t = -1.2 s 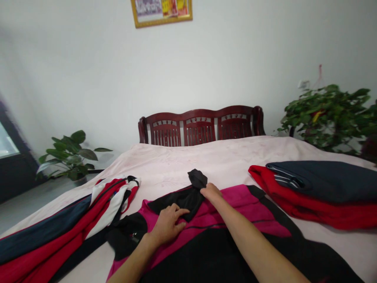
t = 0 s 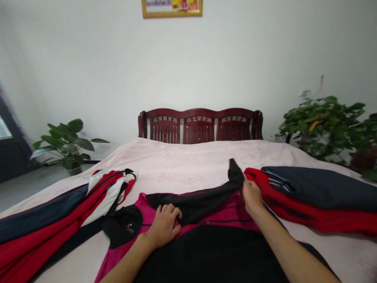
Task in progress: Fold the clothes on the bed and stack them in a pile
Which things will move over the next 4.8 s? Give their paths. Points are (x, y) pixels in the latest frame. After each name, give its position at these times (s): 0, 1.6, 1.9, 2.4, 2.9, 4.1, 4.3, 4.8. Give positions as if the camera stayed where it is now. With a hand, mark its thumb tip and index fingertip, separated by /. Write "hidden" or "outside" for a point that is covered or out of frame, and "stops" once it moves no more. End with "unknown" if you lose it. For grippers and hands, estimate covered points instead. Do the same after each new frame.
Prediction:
magenta and black jacket: (200, 230) (200, 229) (201, 228) (202, 230) (203, 233) (208, 243) stops
left hand: (178, 225)/(180, 220) (157, 194)/(156, 196) (153, 194)/(151, 197) (180, 223)/(178, 221) (177, 240)/(179, 226) (183, 275)/(183, 243) stops
right hand: (240, 183)/(236, 184) (246, 188)/(249, 189) (253, 186)/(252, 188) (235, 195)/(233, 185) (245, 201)/(243, 191) (262, 244)/(252, 233) stops

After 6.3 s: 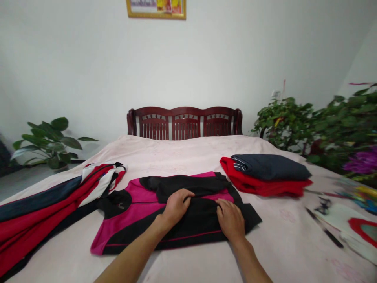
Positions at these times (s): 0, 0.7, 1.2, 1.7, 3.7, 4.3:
left hand: (189, 198)/(194, 196) (196, 166)/(195, 166) (162, 161)/(167, 160) (171, 154)/(167, 147) (138, 183)/(139, 179) (166, 200)/(169, 194)
right hand: (220, 206)/(216, 201) (220, 207)/(215, 201) (210, 184)/(205, 182) (206, 184)/(202, 184) (227, 180)/(227, 178) (225, 180)/(227, 184)

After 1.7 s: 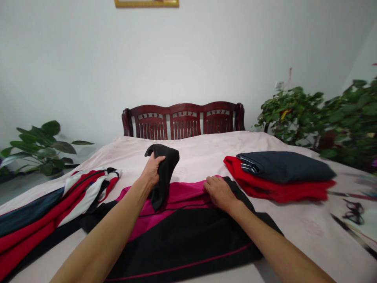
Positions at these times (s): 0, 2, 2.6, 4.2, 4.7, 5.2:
left hand: (166, 157)/(163, 149) (131, 192)/(133, 187) (163, 212)/(167, 204) (183, 207)/(180, 194) (227, 215)/(219, 195) (225, 215)/(220, 197)
right hand: (210, 190)/(205, 190) (234, 183)/(234, 180) (232, 183)/(234, 188) (247, 191)/(241, 198) (239, 194)/(233, 204) (241, 196)/(231, 203)

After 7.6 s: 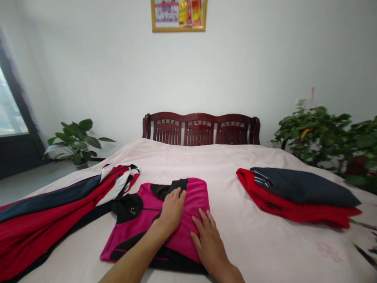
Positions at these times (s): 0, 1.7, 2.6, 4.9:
magenta and black jacket: (165, 222) (179, 223) (177, 220) (302, 179)
left hand: (181, 205)/(184, 192) (167, 203)/(169, 202) (178, 253)/(183, 226) unknown
right hand: (193, 232)/(191, 217) (177, 210)/(181, 198) (199, 192)/(207, 188) (311, 173)/(323, 165)

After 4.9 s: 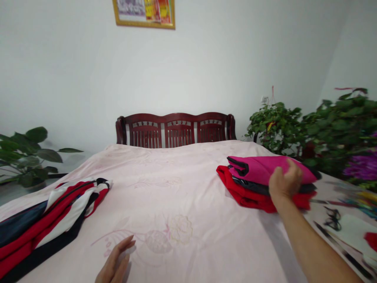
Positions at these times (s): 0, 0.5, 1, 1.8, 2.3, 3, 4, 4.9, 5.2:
right hand: (278, 164)/(286, 155) (233, 176)/(234, 172) (207, 224)/(207, 213) (204, 235)/(205, 222) stops

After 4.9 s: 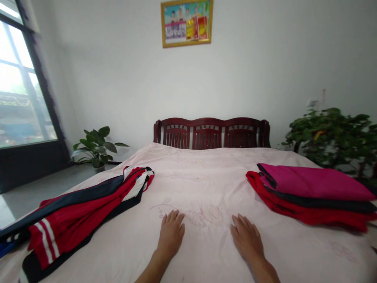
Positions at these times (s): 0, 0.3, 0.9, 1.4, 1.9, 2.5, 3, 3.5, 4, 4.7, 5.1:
red, white and navy jacket with striped cuffs: (87, 212) (87, 212) (87, 212) (87, 212) (87, 212) (84, 212) (87, 208) (137, 187) (206, 217) (196, 215) (188, 216)
left hand: (180, 224)/(184, 215) (180, 224)/(184, 215) (180, 224)/(184, 215) (181, 224)/(184, 215) (176, 223)/(177, 210) (110, 202)/(102, 193) (101, 195)/(104, 196) (138, 163)/(142, 163) (183, 186)/(183, 181) (167, 204)/(164, 194) (184, 199)/(185, 204)

